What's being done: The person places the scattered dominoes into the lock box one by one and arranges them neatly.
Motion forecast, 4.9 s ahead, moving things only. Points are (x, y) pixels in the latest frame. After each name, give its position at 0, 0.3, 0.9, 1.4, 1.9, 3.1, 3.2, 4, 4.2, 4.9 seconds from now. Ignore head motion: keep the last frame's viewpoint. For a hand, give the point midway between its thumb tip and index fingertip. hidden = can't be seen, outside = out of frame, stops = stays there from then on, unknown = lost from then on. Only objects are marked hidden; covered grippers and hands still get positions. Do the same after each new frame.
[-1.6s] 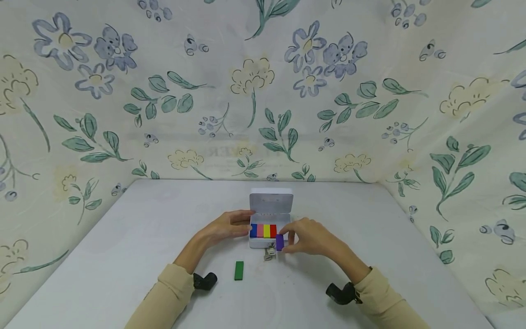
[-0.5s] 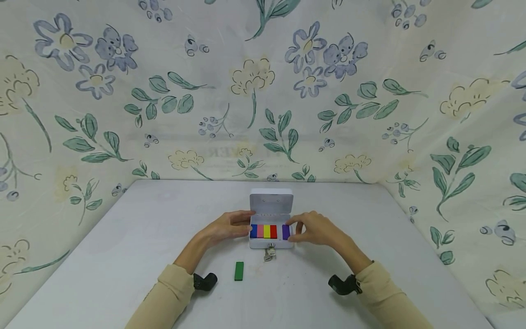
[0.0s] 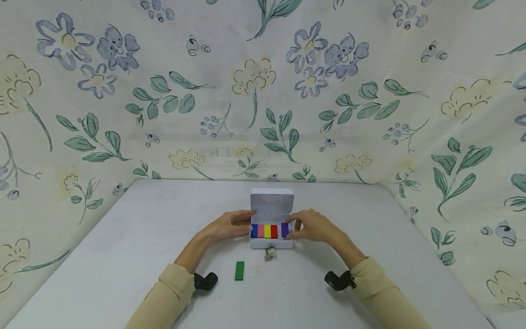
right hand: (281, 232) (280, 232) (278, 232) (278, 232) (277, 231) (276, 232) (276, 232) (275, 230) (274, 231) (262, 244)

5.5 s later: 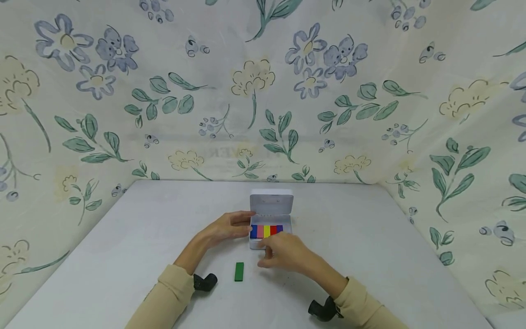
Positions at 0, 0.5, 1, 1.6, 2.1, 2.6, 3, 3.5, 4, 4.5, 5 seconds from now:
green domino: (239, 271) (239, 271) (239, 271) (239, 272) (239, 271) (243, 266) (252, 259) (264, 248) (275, 241) (282, 237) (286, 233)
right hand: (252, 259) (244, 267) (237, 272) (235, 274) (235, 273) (238, 269) (247, 261) (261, 251) (273, 244) (279, 240) (282, 235)

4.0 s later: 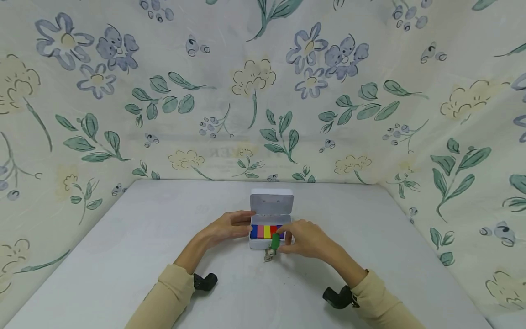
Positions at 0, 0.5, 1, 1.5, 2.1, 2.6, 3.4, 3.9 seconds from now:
green domino: (275, 241) (282, 237) (286, 233) stops
right hand: (273, 244) (279, 240) (282, 235) stops

